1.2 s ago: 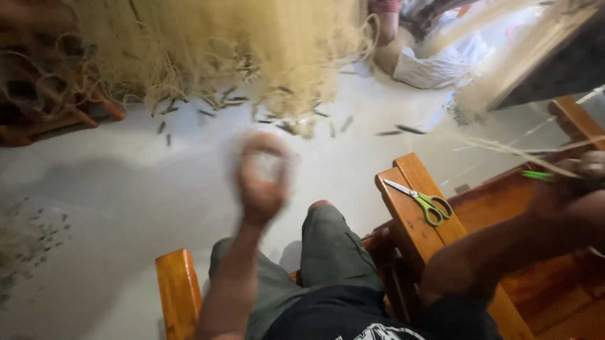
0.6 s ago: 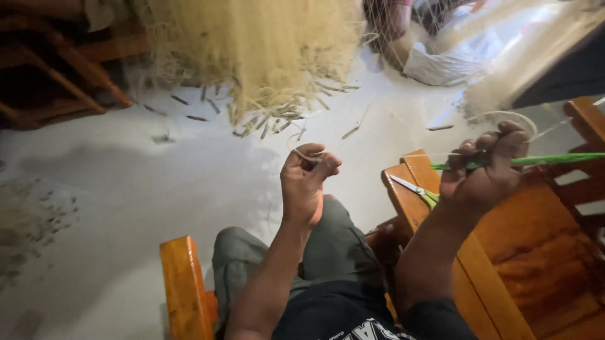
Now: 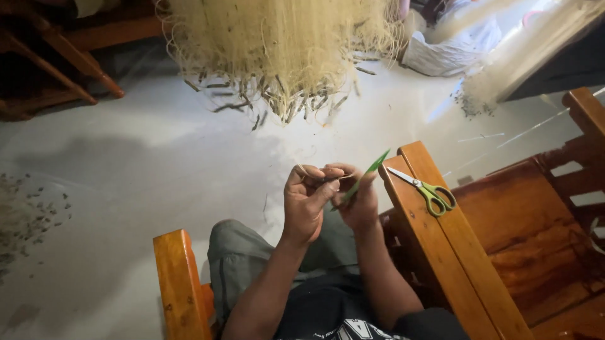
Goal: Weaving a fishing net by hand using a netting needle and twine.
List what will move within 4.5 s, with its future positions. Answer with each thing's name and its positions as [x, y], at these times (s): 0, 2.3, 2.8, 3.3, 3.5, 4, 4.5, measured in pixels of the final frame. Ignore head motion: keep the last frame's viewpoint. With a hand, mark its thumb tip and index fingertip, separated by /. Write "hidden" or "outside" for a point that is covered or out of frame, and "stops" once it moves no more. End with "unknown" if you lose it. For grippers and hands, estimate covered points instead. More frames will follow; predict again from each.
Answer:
green netting needle: [362, 179] [355, 183] [404, 166] [510, 202] [528, 174] [452, 148] [433, 129]
pale net twine with metal sinkers: [326, 176] [244, 217] [306, 196] [327, 116] [348, 125] [44, 178] [121, 182]
left hand: [336, 182]/[320, 178] [180, 223]/[177, 219] [257, 209]/[249, 194] [201, 54]/[224, 44] [202, 63]/[208, 57] outside [121, 181]/[111, 176]
right hand: [375, 173]/[328, 167] [318, 174]/[316, 174] [382, 147]/[381, 148] [525, 178]/[561, 174] [564, 175]/[551, 172] [438, 120]/[432, 121] [424, 103]/[425, 102]

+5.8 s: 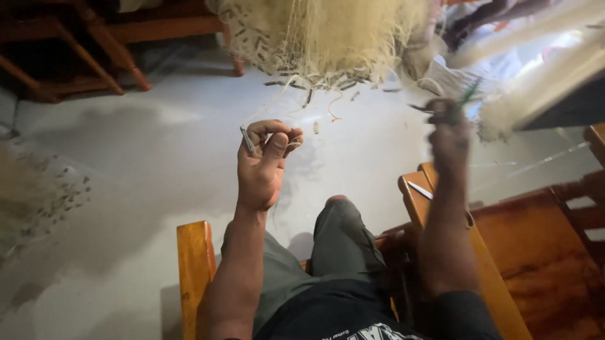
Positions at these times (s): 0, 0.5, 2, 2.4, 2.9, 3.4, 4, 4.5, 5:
green netting needle: [460, 104] [395, 154] [389, 192] [384, 183] [377, 162] [357, 172] [354, 172] [361, 173] [411, 168]
pale net twine with metal sinkers: [284, 140] [306, 121] [322, 158] [336, 157] [294, 148] [289, 145] [302, 148] [340, 145] [376, 129]
left hand: [280, 136]/[280, 129] [314, 126]/[313, 122] [330, 158]/[330, 155] [328, 156]/[330, 157] [257, 144]/[271, 142] [221, 134]/[239, 134] [223, 138]/[250, 110] [281, 160]/[295, 146] [373, 135]/[368, 126]
right hand: [440, 107]/[436, 101] [359, 145]/[364, 134] [347, 166]/[355, 155] [342, 154]/[342, 153] [334, 153]/[347, 155] [328, 143]/[327, 137] [340, 148]/[338, 146] [344, 144]/[344, 142] [388, 117]/[389, 118]

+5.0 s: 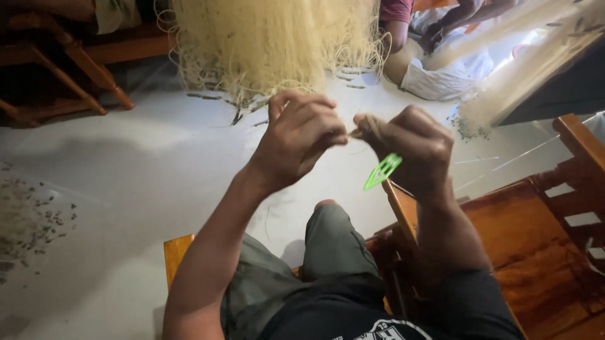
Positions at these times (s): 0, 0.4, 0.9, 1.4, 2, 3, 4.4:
green netting needle: [386, 169] [394, 129] [388, 146] [413, 107] [371, 123] [384, 164] [433, 194]
pale net twine with metal sinkers: [350, 134] [336, 116] [345, 129] [354, 117] [326, 138] [334, 171] [212, 214]
left hand: [347, 140]/[343, 131] [285, 117]/[295, 112] [322, 156]/[299, 131] [303, 114]/[302, 113] [293, 148]/[297, 135] [305, 163]/[333, 163] [215, 222]/[214, 203]
right hand: [361, 121]/[361, 123] [364, 103]/[370, 92] [360, 124]/[354, 106] [389, 88]/[393, 79] [352, 119]/[350, 107] [370, 149]/[353, 137] [432, 205]/[435, 196]

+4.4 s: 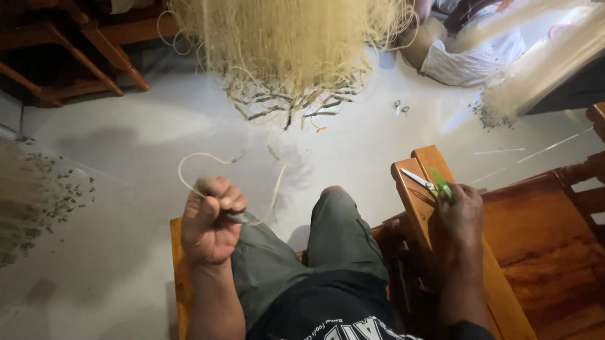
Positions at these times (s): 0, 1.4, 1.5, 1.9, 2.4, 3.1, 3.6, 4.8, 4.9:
green netting needle: [442, 185] [349, 201] [351, 196] [361, 181] [357, 189] [365, 187] [428, 179] [368, 164] [380, 160]
green-handled scissors: [432, 188] [321, 194] [323, 188] [339, 175] [335, 181] [344, 175] [421, 177] [433, 213] [433, 213]
pale net twine with metal sinkers: [210, 194] [246, 195] [249, 196] [256, 196] [265, 207] [254, 210] [209, 197] [317, 194] [313, 192]
left hand: [213, 202]/[213, 183] [272, 191]/[260, 203] [273, 191]/[262, 203] [279, 193]/[269, 203] [290, 203]/[280, 215] [281, 205]/[270, 215] [231, 194]/[217, 201] [368, 199]/[334, 209] [356, 194]/[327, 209]
right hand: [441, 196]/[445, 187] [337, 184]/[324, 165] [340, 179]/[325, 159] [344, 171]/[340, 149] [347, 168]/[337, 155] [359, 168]/[344, 155] [434, 189]/[429, 175] [368, 175]/[361, 156] [383, 166]/[374, 148]

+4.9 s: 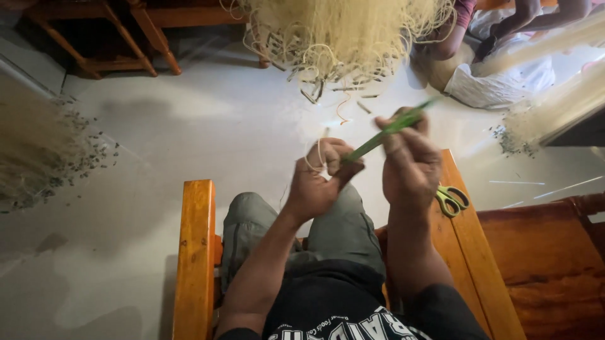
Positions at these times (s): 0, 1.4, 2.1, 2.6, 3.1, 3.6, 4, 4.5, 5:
green netting needle: [388, 131] [328, 133] [374, 117] [373, 122] [459, 131] [484, 167] [492, 167] [495, 147] [314, 147]
pale net twine with metal sinkers: [321, 159] [267, 140] [253, 142] [236, 140] [231, 148] [230, 149] [222, 143] [221, 137] [251, 145]
left hand: [361, 166]/[332, 176] [325, 156]/[286, 157] [301, 151]/[272, 166] [274, 151]/[245, 163] [265, 161]/[243, 165] [264, 163]/[241, 167] [258, 157]/[235, 162] [258, 147]/[233, 153] [294, 150]/[264, 165]
right hand: [390, 137]/[384, 119] [349, 128]/[326, 107] [380, 129]/[373, 96] [385, 138]/[359, 119] [477, 132]/[462, 111] [546, 192]/[518, 164] [542, 169]/[517, 159] [484, 147]/[454, 145] [299, 154]/[302, 146]

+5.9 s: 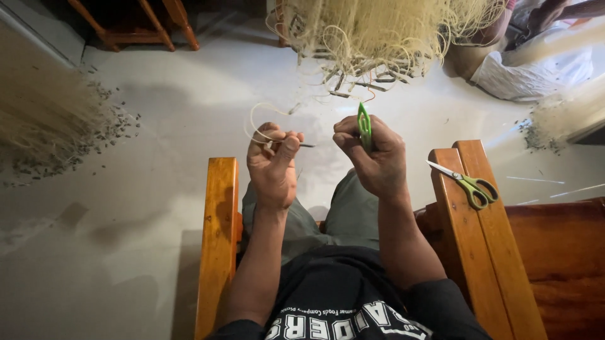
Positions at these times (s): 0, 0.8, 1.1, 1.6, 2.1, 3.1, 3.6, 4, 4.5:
green netting needle: [365, 127] [389, 146] [396, 153] [374, 132] [370, 129] [367, 139] [343, 139] [313, 133] [334, 191]
pale net twine with metal sinkers: [272, 135] [287, 136] [285, 134] [292, 141] [298, 145] [297, 154] [280, 142] [296, 125] [285, 127]
left hand: [294, 140]/[282, 138] [306, 146]/[294, 148] [306, 146]/[295, 146] [313, 136]/[300, 141] [321, 145]/[304, 153] [320, 156]/[301, 164] [313, 148]/[287, 156] [339, 140]/[305, 143] [319, 126]/[291, 134]
right hand: [335, 134]/[338, 131] [358, 146]/[363, 143] [358, 151]/[364, 149] [341, 138]/[344, 138] [334, 142]/[336, 142] [330, 155]/[334, 152] [351, 132]/[349, 128] [328, 139]/[324, 126] [343, 194]/[332, 191]

